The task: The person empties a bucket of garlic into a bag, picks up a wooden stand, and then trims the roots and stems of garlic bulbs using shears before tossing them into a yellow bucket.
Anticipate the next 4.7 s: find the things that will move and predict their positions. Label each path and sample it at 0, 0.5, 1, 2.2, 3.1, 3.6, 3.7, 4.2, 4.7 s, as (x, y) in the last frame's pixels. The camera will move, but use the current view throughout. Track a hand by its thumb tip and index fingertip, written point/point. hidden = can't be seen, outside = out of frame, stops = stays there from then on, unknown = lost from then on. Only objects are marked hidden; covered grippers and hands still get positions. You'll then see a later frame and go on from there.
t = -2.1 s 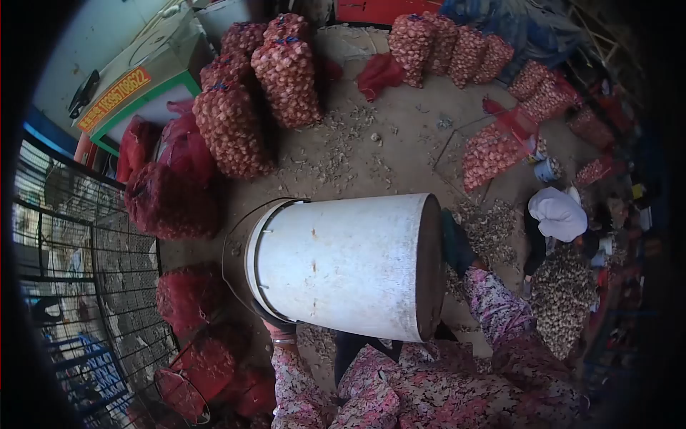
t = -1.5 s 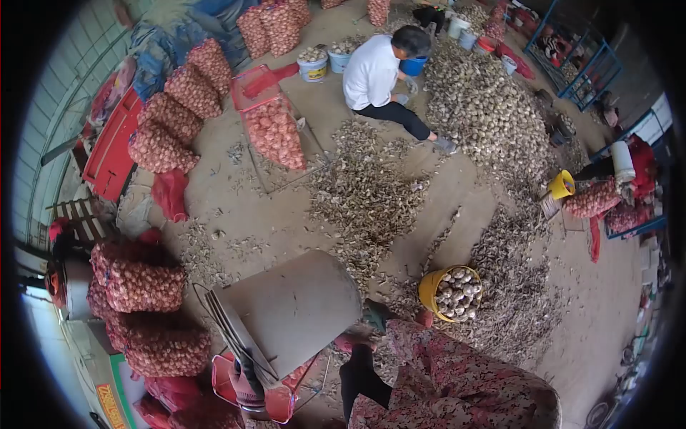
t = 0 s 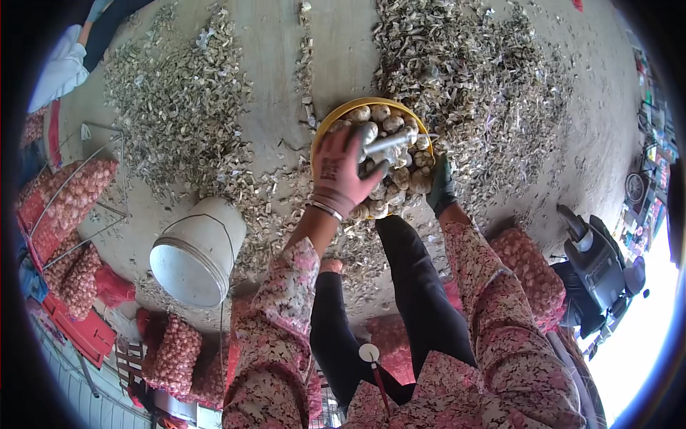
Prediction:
yellow plastic bucket: (373, 158) (377, 182) outside outside outside outside outside outside outside
bucketful of garlic bulbs: (381, 157) (360, 178) (293, 400) outside outside outside outside outside outside
left hand: (384, 163)/(364, 123) (374, 220)/(356, 210) (253, 392)/(265, 398) outside outside outside outside outside (309, 426)/(306, 424)
right hand: (444, 152)/(422, 148) (408, 157)/(406, 152) (349, 211)/(323, 208) (223, 382)/(226, 370) (178, 403)/(185, 388) outside/(192, 423) outside/(194, 425) outside outside

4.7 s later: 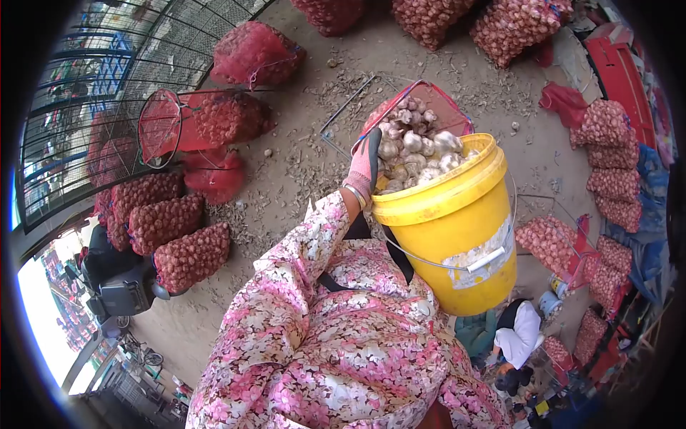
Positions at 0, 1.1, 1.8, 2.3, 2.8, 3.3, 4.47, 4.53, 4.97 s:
yellow plastic bucket: (450, 227) (472, 227) (472, 220) (474, 222) (475, 226) (468, 246) (379, 236) (374, 233) (361, 263)
bucketful of garlic bulbs: (416, 156) (419, 141) (410, 126) (413, 126) (415, 130) (425, 136) stops
left hand: (378, 151)/(379, 135) (429, 172)/(421, 182) (410, 147)/(408, 160) (421, 148)/(413, 161) (435, 168)/(421, 180) (426, 187)/(416, 199) (374, 277)/(374, 267) (363, 280)/(369, 272) (352, 299)/(358, 294)
right hand: (508, 310)/(503, 299) (516, 309)/(511, 296) (518, 307)/(515, 294) (518, 311)/(514, 294) (515, 319)/(513, 301) (501, 337)/(503, 320) (366, 296)/(364, 289) (353, 289)/(352, 281) (339, 305)/(339, 297)

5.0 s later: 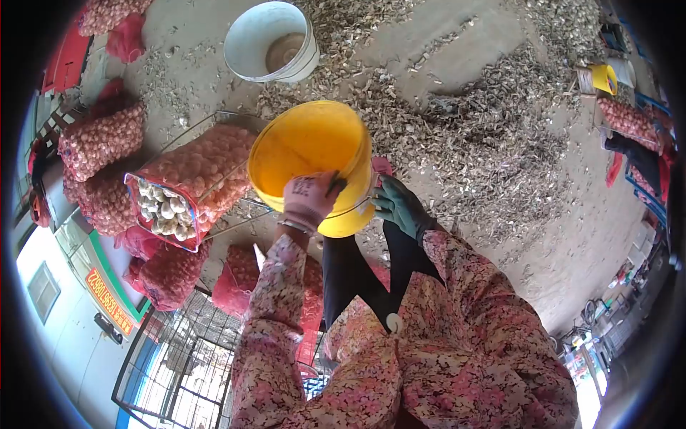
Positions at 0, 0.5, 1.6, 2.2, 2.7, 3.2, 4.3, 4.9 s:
yellow plastic bucket: (313, 167) (340, 120) stops
garlic bulb: (319, 243) (319, 243) (319, 243) (319, 243) (312, 243) hidden (222, 276) (159, 269)
garlic bulb: hidden hidden (311, 223) (321, 240) (290, 243) hidden (160, 278) hidden
garlic bulb: (260, 195) (260, 195) (260, 195) (260, 195) (260, 195) (260, 195) (148, 270) hidden
left hand: (339, 187)/(331, 178) (353, 162)/(353, 152) (311, 249)/(312, 244) (325, 245)/(324, 246) (310, 240)/(311, 240) (253, 251)/(255, 250) (224, 274)/(225, 272) (162, 268)/(162, 263)
right hand: (384, 182)/(379, 180) (404, 139)/(406, 137) (306, 222)/(307, 222) (315, 241)/(315, 239) (283, 243)/(285, 238) (257, 212)/(255, 199) (162, 281)/(158, 275) (154, 207)/(154, 192)

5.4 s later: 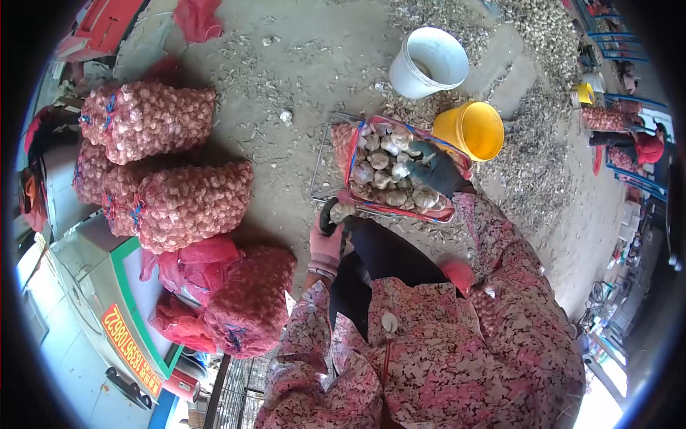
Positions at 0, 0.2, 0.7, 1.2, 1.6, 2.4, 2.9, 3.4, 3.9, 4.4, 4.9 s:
garlic bulb: (341, 211) (358, 189) (413, 161) hidden hidden hidden hidden hidden hidden hidden hidden
garlic bulb: (286, 116) (286, 116) (286, 116) (286, 116) (286, 116) (291, 112) (306, 124) (367, 175) hidden hidden hidden
garlic bulb: (267, 42) (267, 42) (267, 42) (267, 42) (267, 42) (267, 42) (286, 51) (366, 101) hidden hidden hidden
left hand: (345, 221)/(334, 201) (358, 202)/(351, 177) (406, 175)/(404, 148) (299, 144)/(305, 128) (191, 103)/(191, 107) (266, 53)/(265, 48) (273, 77)/(276, 85) (360, 99)/(381, 95) (358, 134)/(379, 122) (360, 182)/(366, 172) (373, 176)/(380, 165)
right hand: (405, 170)/(407, 151) (410, 173)/(411, 150) (409, 177)/(412, 170) (380, 149)/(384, 140) (285, 104)/(292, 103) (282, 116)/(285, 113) (271, 70)/(285, 74) (360, 163)/(386, 183) (381, 194)/(407, 191) (395, 211)/(404, 209) (438, 159)/(447, 161)

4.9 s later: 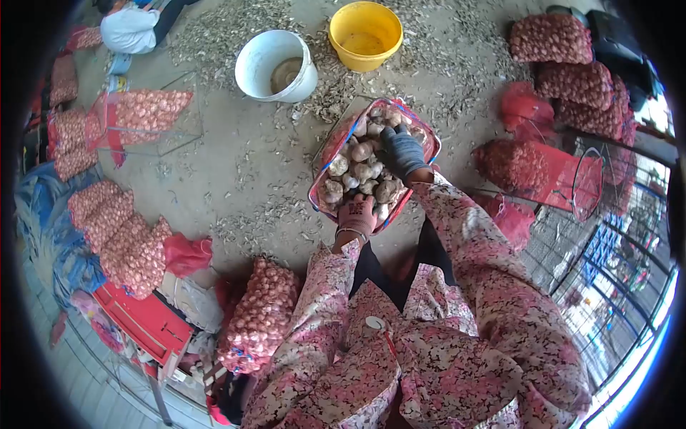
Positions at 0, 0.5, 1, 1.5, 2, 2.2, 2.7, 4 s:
left hand: (376, 213)/(368, 198) (343, 188)/(324, 179) (342, 186)/(320, 173) (391, 157)/(367, 155) (385, 77)/(366, 75) (366, 65)/(351, 65) (357, 146)/(348, 174) (310, 60)/(302, 71)
right hand: (381, 149)/(387, 136) (403, 148)/(407, 143) (359, 144)/(359, 137) (499, 88)/(497, 88) (452, 52)/(453, 54) (427, 43)/(429, 46) (417, 31)/(421, 35) (397, 23)/(406, 24)

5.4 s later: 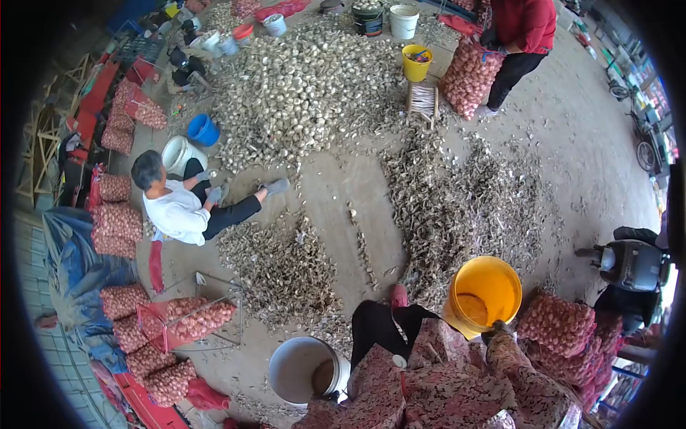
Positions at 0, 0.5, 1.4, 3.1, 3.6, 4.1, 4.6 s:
white plastic bucket: (308, 371) (280, 235) (309, 169) (328, 208) stops
yellow plastic bucket: (482, 297) (456, 204) (502, 170) (330, 159) stops
wooden stool with woven seat: (422, 104) (422, 104) (422, 104) (422, 104) (409, 96) (382, 105) (364, 112)
left hand: (311, 384)/(317, 380) (286, 252)/(294, 253) (326, 182)/(323, 185) (371, 153)/(374, 150) (391, 143)/(395, 146) (384, 146)/(387, 149) (384, 135)/(384, 138)
right hand: (494, 317)/(494, 315) (474, 231)/(473, 233) (511, 191)/(510, 197) (429, 105)/(439, 109) (412, 94)/(417, 96) (390, 100)/(388, 98) (377, 113)/(373, 113)

